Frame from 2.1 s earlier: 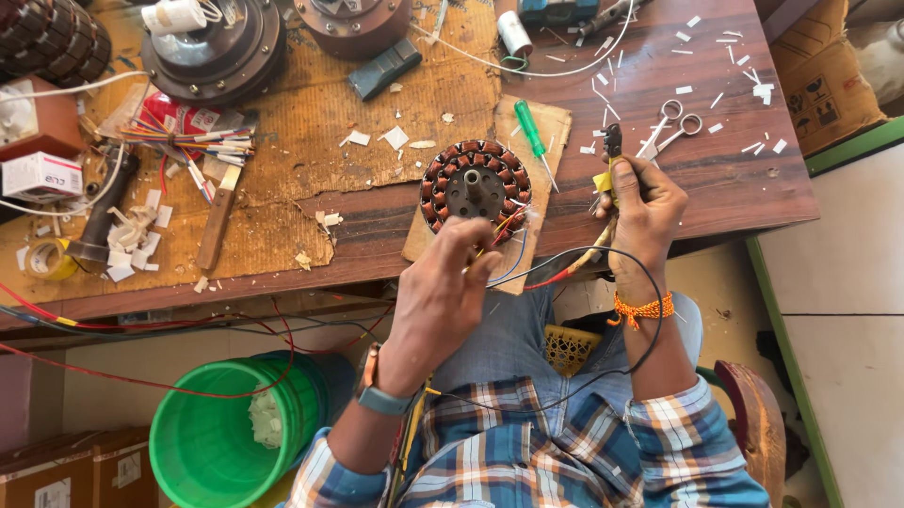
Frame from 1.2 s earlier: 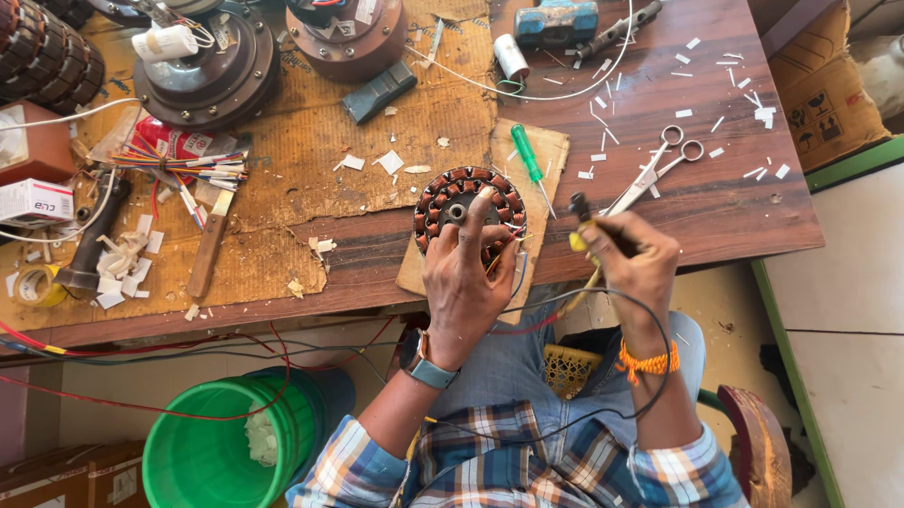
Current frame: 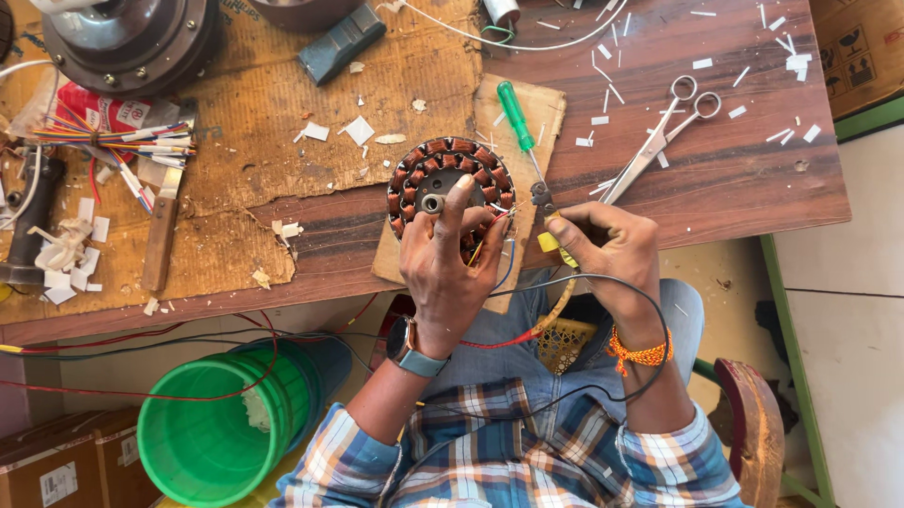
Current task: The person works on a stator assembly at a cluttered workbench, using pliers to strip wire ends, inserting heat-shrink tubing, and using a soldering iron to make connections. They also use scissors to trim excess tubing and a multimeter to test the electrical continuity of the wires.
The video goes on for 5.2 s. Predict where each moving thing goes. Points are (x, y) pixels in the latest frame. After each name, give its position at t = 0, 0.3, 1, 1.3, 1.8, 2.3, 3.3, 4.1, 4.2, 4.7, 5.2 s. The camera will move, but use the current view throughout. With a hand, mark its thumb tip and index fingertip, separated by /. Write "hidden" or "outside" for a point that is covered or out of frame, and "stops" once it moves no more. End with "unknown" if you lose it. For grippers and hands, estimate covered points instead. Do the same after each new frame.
yellow-taped soldering tool: (552, 230) (526, 227) (529, 185) (522, 174) (520, 172) (519, 167) (536, 168) (560, 153) (562, 150) (559, 183) (554, 200)
copper-wound stator with leads: (451, 193) (424, 187) (425, 135) (415, 122) (415, 121) (412, 115) (434, 117) (441, 128) (441, 131) (443, 133) (450, 129)
thin black wire: (665, 353) (636, 349) (645, 299) (637, 285) (637, 282) (634, 274) (653, 276) (651, 279) (651, 280) (642, 312) (642, 317)
left hand: (503, 221)/(466, 175) (480, 217)/(436, 166) (484, 172)/(440, 113) (474, 162)/(427, 99) (473, 160)/(427, 97) (470, 154)/(424, 90) (490, 155)/(448, 91) (500, 190)/(473, 175) (506, 201)/(482, 180) (488, 196)/(496, 178) (492, 195)/(502, 178)
right hand: (553, 224)/(554, 220) (526, 220)/(528, 218) (529, 174)/(529, 177) (521, 164)/(523, 168) (521, 161)/(520, 164) (517, 157)/(518, 158) (535, 158)/(536, 161) (557, 144)/(557, 143) (560, 141)/(560, 141) (559, 174)/(560, 167) (557, 192)/(556, 191)

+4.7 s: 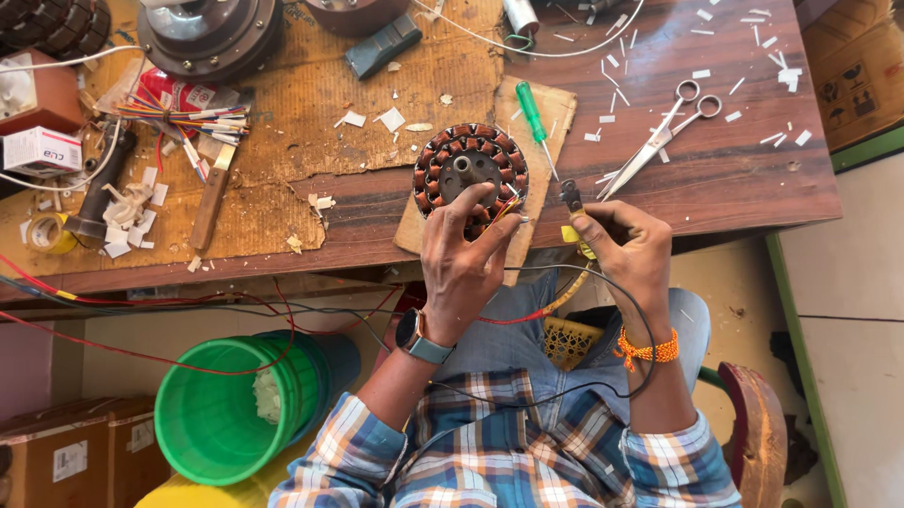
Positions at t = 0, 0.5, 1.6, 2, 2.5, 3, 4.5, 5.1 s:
yellow-taped soldering tool: (576, 226) (571, 241) (562, 242) (560, 246) (562, 247) stops
right hand: (577, 217)/(577, 211) (573, 234)/(573, 233) (562, 233)/(561, 236) (562, 236)/(561, 238) (563, 236)/(561, 239) stops

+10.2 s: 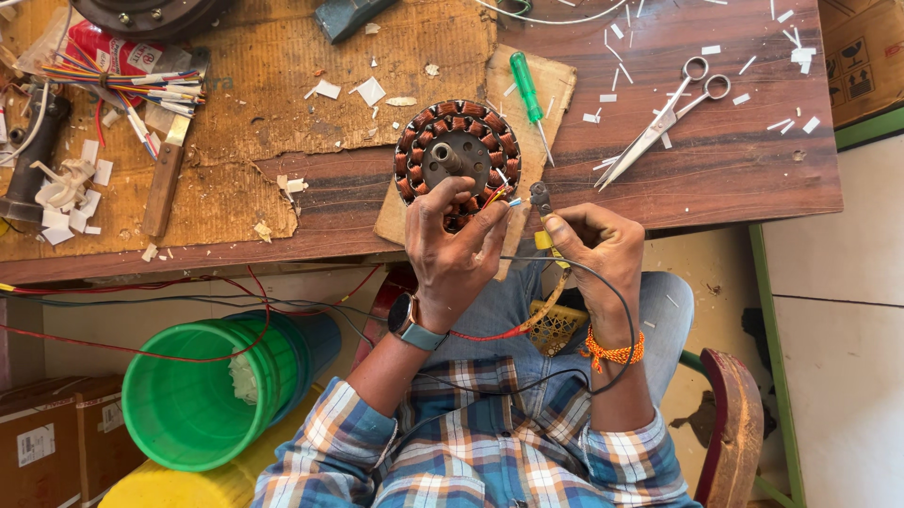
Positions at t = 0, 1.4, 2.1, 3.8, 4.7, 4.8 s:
yellow-taped soldering tool: (548, 230) (644, 300) (509, 332) hidden hidden hidden
thin black wire: (631, 340) (614, 427) (489, 445) (485, 391) (498, 389) (497, 390)
left hand: (506, 218)/(503, 207) (494, 351)/(498, 336) (483, 419)/(463, 383) (420, 322)/(414, 306) (437, 317)/(443, 330) (437, 319)/(442, 326)
right hand: (548, 221)/(547, 220) (644, 308)/(654, 291) (510, 315)/(507, 309) (740, 414)/(736, 397) (466, 318)/(460, 310) (467, 319)/(459, 312)

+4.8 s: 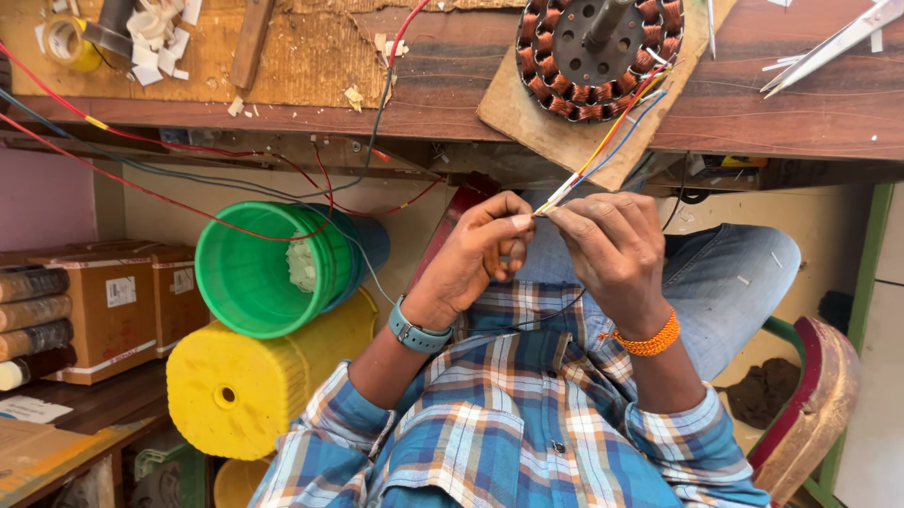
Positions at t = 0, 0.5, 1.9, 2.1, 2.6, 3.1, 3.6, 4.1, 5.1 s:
thin black wire: (576, 298) (549, 329) (633, 230) (635, 227) (639, 217) (660, 247) (683, 282) (655, 260) (644, 270)
left hand: (523, 215)/(526, 224) (519, 222)/(516, 219) (546, 199)/(541, 199) (541, 196)/(540, 202) (531, 172)/(530, 173) (567, 196)/(559, 195) (533, 146)/(528, 140) (548, 104)/(534, 38) (576, 140)/(588, 123)
right hand: (557, 220)/(554, 208) (540, 229)/(545, 213) (537, 244)/(532, 226) (535, 251)/(532, 226) (545, 231)/(528, 196) (572, 253)/(560, 223) (589, 324)/(558, 291) (743, 151)/(733, 136) (638, 146)/(656, 121)

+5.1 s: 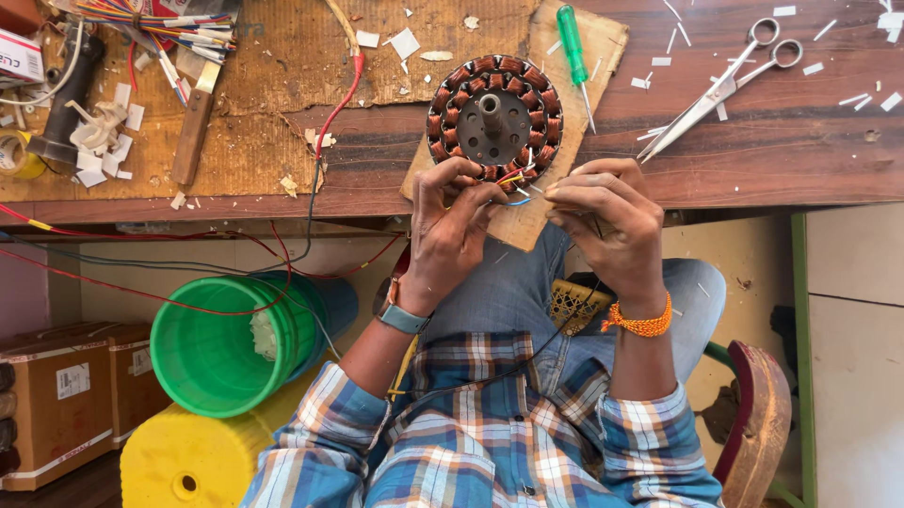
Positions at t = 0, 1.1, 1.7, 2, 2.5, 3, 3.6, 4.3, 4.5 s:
thin black wire: (568, 322) (557, 321) (560, 323) (558, 328) (566, 316) (562, 323) (565, 325) (554, 338) (551, 345)
left hand: (496, 207)/(502, 194) (506, 200)/(505, 190) (512, 203)/(511, 190) (541, 207)/(544, 178) (550, 207)/(550, 197) (535, 211)/(533, 190) (533, 214)/(536, 195) (502, 176)/(497, 166) (522, 204)/(519, 184)
right hand: (548, 211)/(556, 190) (546, 201)/(560, 185) (548, 193)/(555, 184) (559, 193)/(563, 188) (811, 122)/(790, 140) (559, 197)/(565, 183) (560, 199)/(553, 193) (541, 190)/(528, 186) (534, 194)/(525, 188)

